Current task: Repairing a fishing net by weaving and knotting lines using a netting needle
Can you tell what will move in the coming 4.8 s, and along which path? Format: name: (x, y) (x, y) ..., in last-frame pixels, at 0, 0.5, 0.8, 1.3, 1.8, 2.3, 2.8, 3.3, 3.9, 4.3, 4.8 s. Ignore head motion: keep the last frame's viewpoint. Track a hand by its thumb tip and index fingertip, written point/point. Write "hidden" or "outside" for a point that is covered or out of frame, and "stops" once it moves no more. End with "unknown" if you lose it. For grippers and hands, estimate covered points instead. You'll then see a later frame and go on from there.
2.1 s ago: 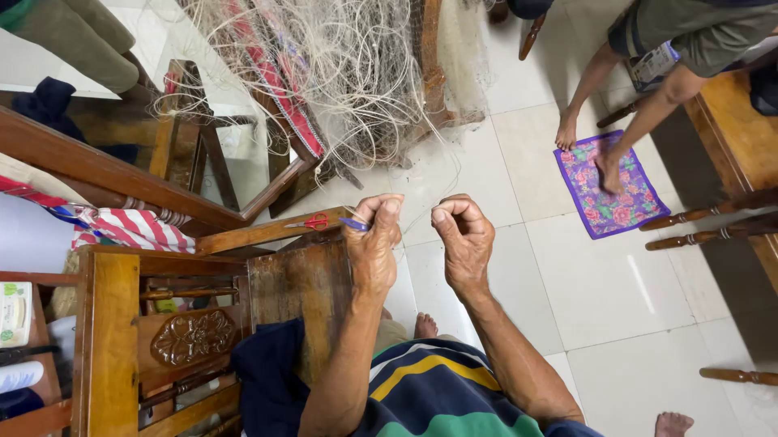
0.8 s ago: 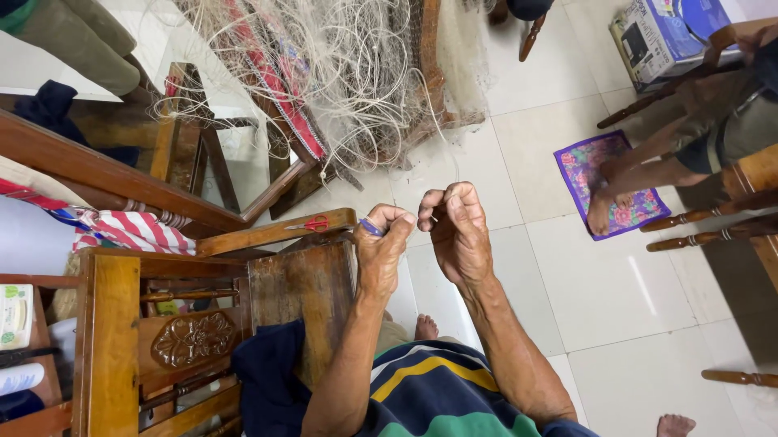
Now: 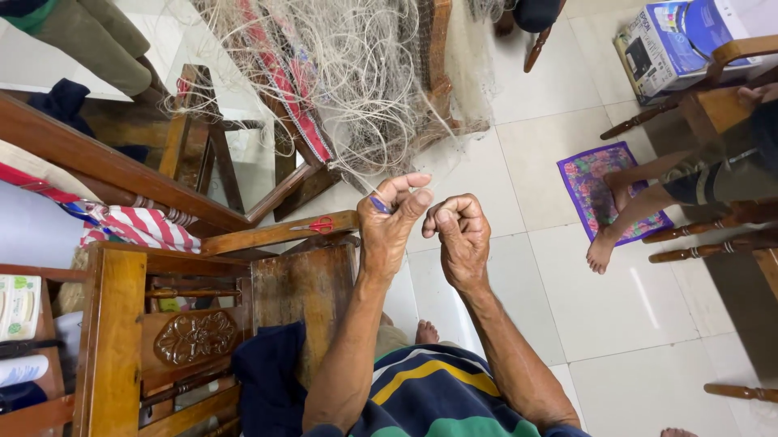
purple netting needle: (381, 205) (363, 219) (358, 226) (360, 222) (350, 231) (341, 235) (336, 237) (335, 242) (329, 243) (329, 241) (320, 244)
thin clear fishing line: (440, 202) (435, 201) (434, 198) (424, 204) (407, 222) (399, 222) (393, 229) (387, 237) (382, 240) (387, 240) (393, 222)
left hand: (431, 194)/(427, 176) (403, 198)/(404, 191) (391, 206)/(397, 205) (379, 199)/(392, 204) (362, 210)/(374, 214) (349, 212)/(360, 217) (345, 215)/(353, 217) (339, 218)/(349, 219) (334, 219)/(346, 220) (333, 217)/(345, 218) (330, 221)/(340, 222)
right hand: (441, 210)/(442, 212) (446, 205)/(447, 207) (447, 200)/(446, 204) (439, 205)/(439, 210) (414, 215)/(412, 220) (404, 220)/(403, 225) (398, 229)/(397, 230) (390, 237)/(391, 239) (387, 242)/(385, 243) (392, 244)/(390, 246) (405, 217)/(395, 214)

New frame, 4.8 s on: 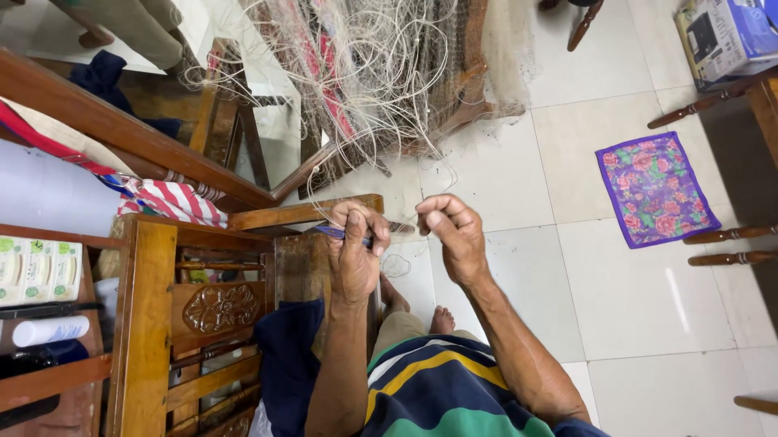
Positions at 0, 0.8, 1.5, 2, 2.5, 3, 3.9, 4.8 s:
purple netting needle: (342, 234) (333, 225) (340, 228) (329, 242) (278, 285) (258, 276) (324, 242) (337, 226)
thin clear fishing line: (418, 215) (404, 213) (414, 206) (424, 204) (426, 200) (430, 201) (433, 222) (438, 233)
left hand: (353, 211)/(363, 213) (344, 199)/(355, 200) (332, 203)/(347, 191) (301, 221)/(322, 208) (247, 270)/(278, 256) (234, 254)/(286, 262) (284, 201)/(328, 223) (303, 186)/(339, 203)
right hand: (430, 211)/(421, 206) (407, 213)/(407, 212) (419, 206)/(420, 207) (428, 203)/(429, 205) (428, 200)/(430, 202) (435, 201)/(436, 203) (435, 226)/(435, 220) (439, 240)/(440, 232)

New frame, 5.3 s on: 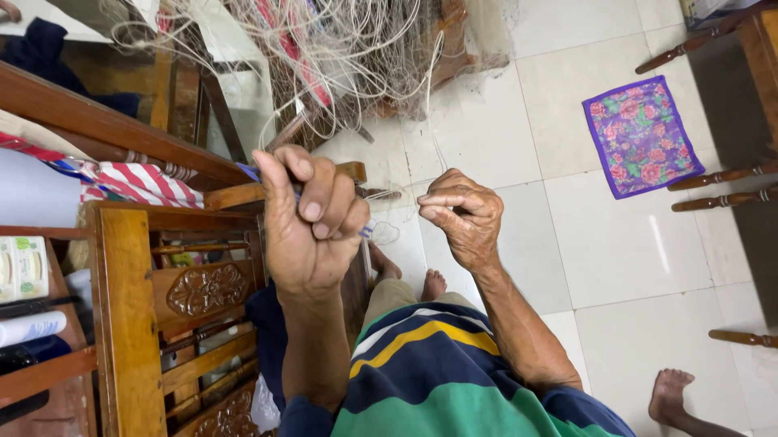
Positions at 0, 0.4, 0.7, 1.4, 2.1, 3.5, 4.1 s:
purple netting needle: (303, 198) (299, 199) (300, 201) (287, 242) (388, 251) (288, 230) (296, 227)
thin clear fishing line: (418, 204) (421, 212) (424, 212) (421, 204) (419, 206) (422, 188) (427, 189)
left hand: (258, 157)/(303, 172) (251, 163)/(303, 176) (258, 168)/(306, 177) (281, 217)/(322, 219) (417, 211)/(413, 199) (318, 211)/(349, 221) (327, 213)/(355, 221)
right hand: (420, 211)/(422, 203) (423, 213)/(425, 211) (428, 213)/(431, 212) (424, 205)/(427, 206) (424, 202)/(429, 205) (428, 190)/(430, 189) (430, 195)/(433, 190)

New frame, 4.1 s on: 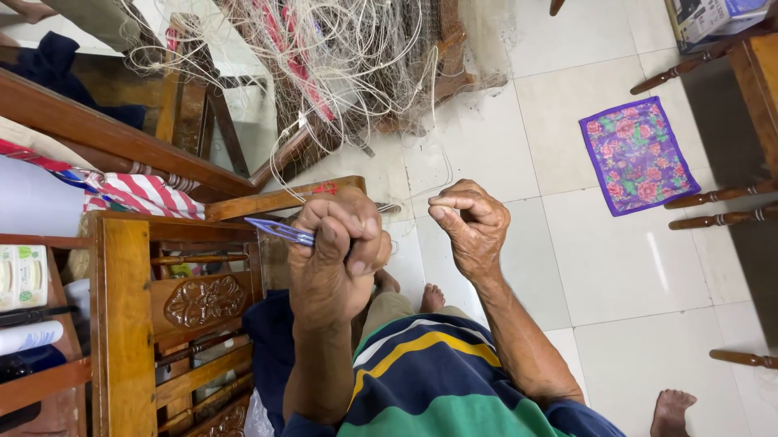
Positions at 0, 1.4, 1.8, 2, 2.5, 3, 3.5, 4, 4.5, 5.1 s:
purple netting needle: (299, 235) (343, 254) (379, 264) (333, 257) (304, 237) (281, 251) (293, 312) (399, 278) (396, 268) (377, 292)
thin clear fishing line: (428, 202) (434, 198) (424, 209) (427, 206) (420, 215) (414, 220) (415, 224) (420, 230) (430, 227) (425, 222)
left hand: (330, 222)/(356, 230) (380, 227)/(392, 234) (397, 229)/(406, 226) (337, 228)/(356, 228) (265, 222)/(301, 207) (229, 257)/(275, 210) (300, 285)/(306, 231) (430, 259)/(408, 237) (424, 241)/(425, 243) (409, 246)/(414, 243)
right hand: (430, 207)/(433, 203) (441, 200)/(440, 202) (432, 208)/(431, 208) (434, 206)/(432, 208) (425, 217)/(427, 219) (419, 222)/(421, 224) (419, 224)/(422, 230) (430, 222)/(433, 228) (442, 209)/(442, 216) (437, 211)/(437, 211)

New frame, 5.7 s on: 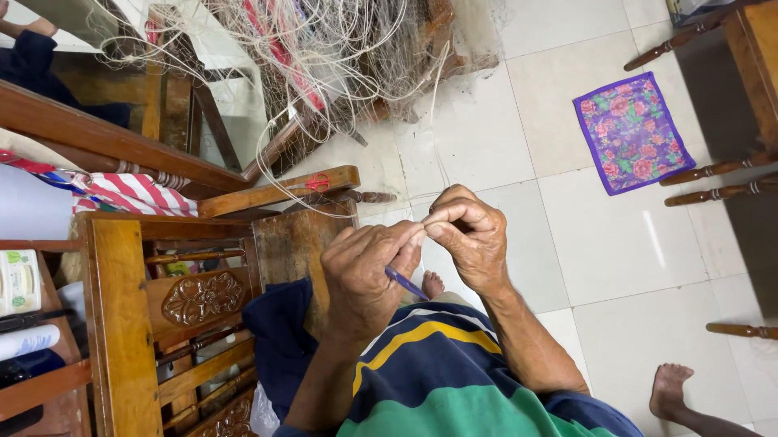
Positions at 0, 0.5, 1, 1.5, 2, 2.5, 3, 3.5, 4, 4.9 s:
purple netting needle: (401, 280) (398, 285) (401, 283) (403, 283) (392, 279) (387, 280) (380, 279) (351, 252) (275, 230) (335, 247)
thin clear fishing line: (423, 225) (420, 233) (417, 233) (410, 232) (413, 225) (410, 225) (409, 224) (419, 215) (434, 209) (469, 189)
left hand: (417, 233)/(424, 224) (414, 239)/(415, 235) (409, 239)/(411, 245) (406, 246)/(399, 252) (406, 238)/(406, 243) (402, 241)/(407, 238) (400, 238)/(405, 235) (360, 254)/(370, 228) (259, 244)/(274, 214) (321, 259)/(319, 241)
right hand: (427, 226)/(428, 225) (425, 233)/(426, 229) (422, 235)/(423, 230) (414, 234)/(416, 230) (416, 221)/(418, 226) (416, 219)/(416, 225) (418, 220)/(416, 223) (425, 215)/(424, 220) (436, 209)/(439, 216) (475, 187)/(471, 198)

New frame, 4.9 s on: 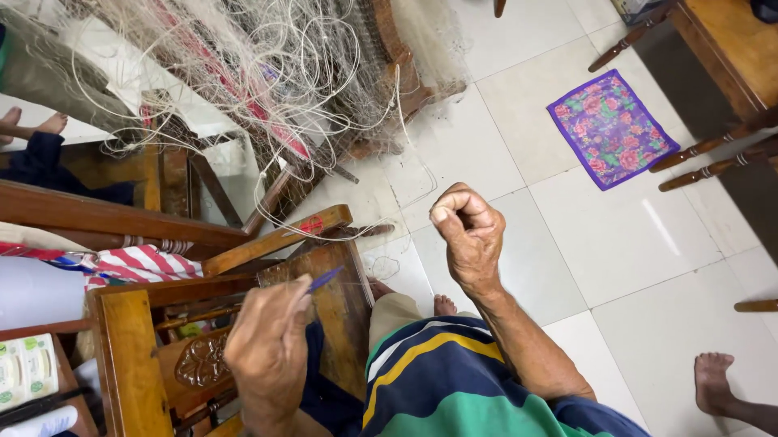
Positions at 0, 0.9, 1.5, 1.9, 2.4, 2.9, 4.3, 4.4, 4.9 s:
purple netting needle: (316, 284) (290, 270) (329, 249) (368, 261) (379, 261) (389, 259) (368, 237) (401, 230) (434, 225)
thin clear fishing line: (432, 210) (442, 202) (474, 185) (478, 162) (481, 161) (480, 160) (460, 212) (460, 214) (444, 227)
left hand: (305, 298)/(301, 281) (286, 288)/(288, 269) (320, 258)/(326, 245) (362, 273)/(362, 262) (371, 274)/(380, 265) (380, 267)/(384, 260) (361, 252)/(360, 233) (387, 238)/(387, 224) (406, 214)/(408, 220)
right hand: (436, 208)/(437, 218) (447, 201)/(447, 211) (482, 180)/(486, 188) (491, 154)/(493, 163) (493, 155)/(495, 162) (491, 155)/(490, 164) (468, 214)/(466, 223) (469, 216)/(464, 226) (448, 227)/(448, 237)

